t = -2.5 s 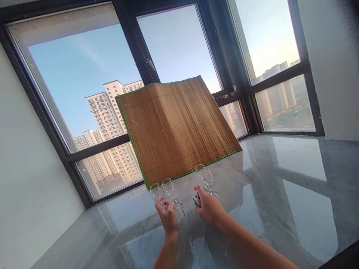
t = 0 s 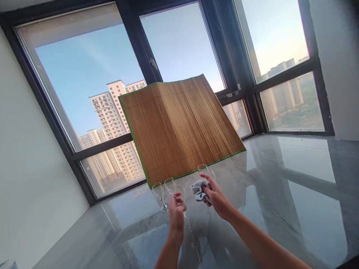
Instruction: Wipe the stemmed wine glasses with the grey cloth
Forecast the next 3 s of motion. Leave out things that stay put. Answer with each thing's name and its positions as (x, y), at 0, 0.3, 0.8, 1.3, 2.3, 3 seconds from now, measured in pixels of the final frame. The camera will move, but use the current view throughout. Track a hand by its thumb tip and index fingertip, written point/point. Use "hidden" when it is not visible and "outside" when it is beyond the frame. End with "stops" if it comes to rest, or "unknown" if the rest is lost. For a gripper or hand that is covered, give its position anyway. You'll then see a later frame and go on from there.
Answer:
grey cloth: (200, 190) (197, 205) (202, 187) (200, 200) (199, 217) (197, 210)
clear stemmed wine glass: (179, 200) (177, 199) (180, 198) (189, 200) (191, 188) (194, 181)
left hand: (186, 207)/(182, 195) (176, 202)/(173, 192) (186, 202)/(180, 193) (191, 203)/(190, 200) (175, 197)/(168, 195) (178, 197)/(174, 192)
right hand: (200, 184)/(200, 176) (196, 199)/(193, 189) (204, 182)/(202, 175) (202, 194)/(195, 188) (201, 208)/(196, 204) (200, 200)/(195, 191)

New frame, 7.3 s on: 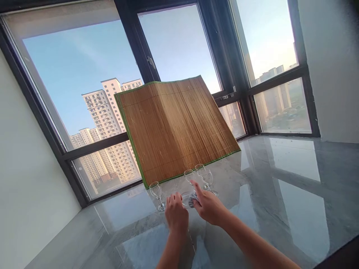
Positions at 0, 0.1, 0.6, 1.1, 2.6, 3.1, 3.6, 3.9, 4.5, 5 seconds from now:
grey cloth: (194, 200) (193, 199) (189, 196) (190, 204) (198, 189) (196, 193) (192, 197) (191, 211) (195, 213) (186, 206)
clear stemmed wine glass: (186, 200) (186, 199) (185, 197) (184, 203) (191, 199) (189, 200) (187, 200) (197, 188) stops
clear stemmed wine glass: (156, 194) (156, 194) (156, 194) (156, 194) (156, 194) (156, 194) (156, 194) (156, 194) (156, 195) (172, 199)
left hand: (177, 202)/(182, 202) (177, 200)/(182, 201) (179, 202)/(183, 203) (179, 206)/(182, 206) (197, 205)/(193, 203) unknown
right hand: (196, 200)/(191, 182) (195, 198)/(191, 181) (193, 198)/(187, 187) (191, 210)/(185, 189) (203, 192)/(197, 174) (200, 197)/(192, 181) (198, 201)/(187, 187) (195, 208)/(185, 199) (202, 211)/(193, 200) (193, 208)/(182, 196)

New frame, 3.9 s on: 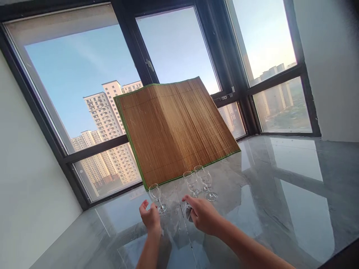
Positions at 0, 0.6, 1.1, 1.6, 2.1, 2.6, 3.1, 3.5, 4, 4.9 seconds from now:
grey cloth: (190, 214) (194, 215) (184, 208) (192, 194) (193, 196) (188, 203) (192, 198) (203, 230) (209, 177) (226, 178)
clear stemmed wine glass: (156, 197) (155, 197) (171, 201) (174, 198) (177, 199) (177, 201) (181, 199) (180, 198) (181, 198) (167, 199)
left hand: (154, 204)/(149, 200) (162, 201)/(160, 199) (170, 207)/(173, 202) (172, 203)/(174, 199) (174, 204)/(178, 199) (174, 204)/(176, 200) (183, 202)/(180, 200) (188, 203)/(183, 201) (190, 205)/(182, 196) (172, 205)/(173, 207)
right hand: (194, 211)/(183, 202) (200, 213)/(191, 202) (191, 210)/(180, 199) (198, 199)/(188, 187) (197, 199)/(188, 185) (192, 206)/(183, 189) (195, 199)/(193, 171) (206, 233)/(203, 193) (213, 180)/(216, 156) (229, 178)/(230, 162)

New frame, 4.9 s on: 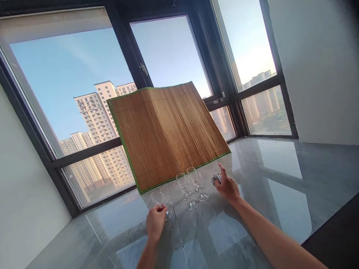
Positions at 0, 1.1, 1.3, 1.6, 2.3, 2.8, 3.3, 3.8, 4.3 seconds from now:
clear stemmed wine glass: (182, 185) (182, 185) (182, 183) (179, 188) (153, 205) stops
clear stemmed wine glass: (187, 192) (187, 191) (187, 191) (183, 197) (155, 216) (154, 218) (153, 219) (154, 223) (154, 223)
clear stemmed wine glass: (160, 201) (154, 196) stops
left hand: (165, 207)/(166, 209) (196, 202)/(190, 193) (197, 200)/(192, 192) (192, 206)/(189, 196) (167, 227)/(166, 212) (165, 230)/(164, 214) (164, 231)/(164, 214) unknown
right hand: (219, 179)/(220, 164) (218, 180)/(216, 168) (217, 180)/(216, 168) stops

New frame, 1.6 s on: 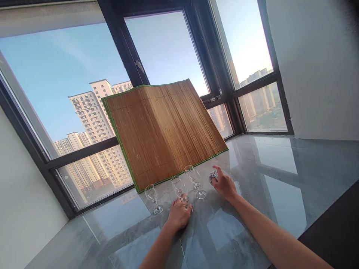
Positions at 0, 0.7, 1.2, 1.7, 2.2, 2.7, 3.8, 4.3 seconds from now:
clear stemmed wine glass: (177, 187) (151, 204) stops
clear stemmed wine glass: (182, 195) (153, 215) (152, 217) (151, 219) (153, 222) stops
clear stemmed wine glass: (191, 176) (191, 176) (191, 176) (191, 176) (191, 176) (191, 175) (170, 188) (167, 188)
clear stemmed wine glass: (197, 182) (197, 182) (197, 182) (197, 182) (197, 182) (196, 182) (175, 193) (171, 194)
left hand: (190, 204)/(188, 194) (166, 226)/(165, 211) (164, 229)/(163, 213) (162, 230)/(163, 213) unknown

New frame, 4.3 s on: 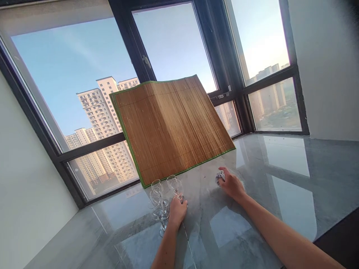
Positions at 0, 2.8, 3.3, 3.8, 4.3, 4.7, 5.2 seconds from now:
clear stemmed wine glass: (177, 191) (163, 248) (176, 195) (175, 198) stops
left hand: (185, 202)/(182, 194) (187, 239)/(184, 246) (190, 198)/(190, 203) (188, 200)/(183, 198) unknown

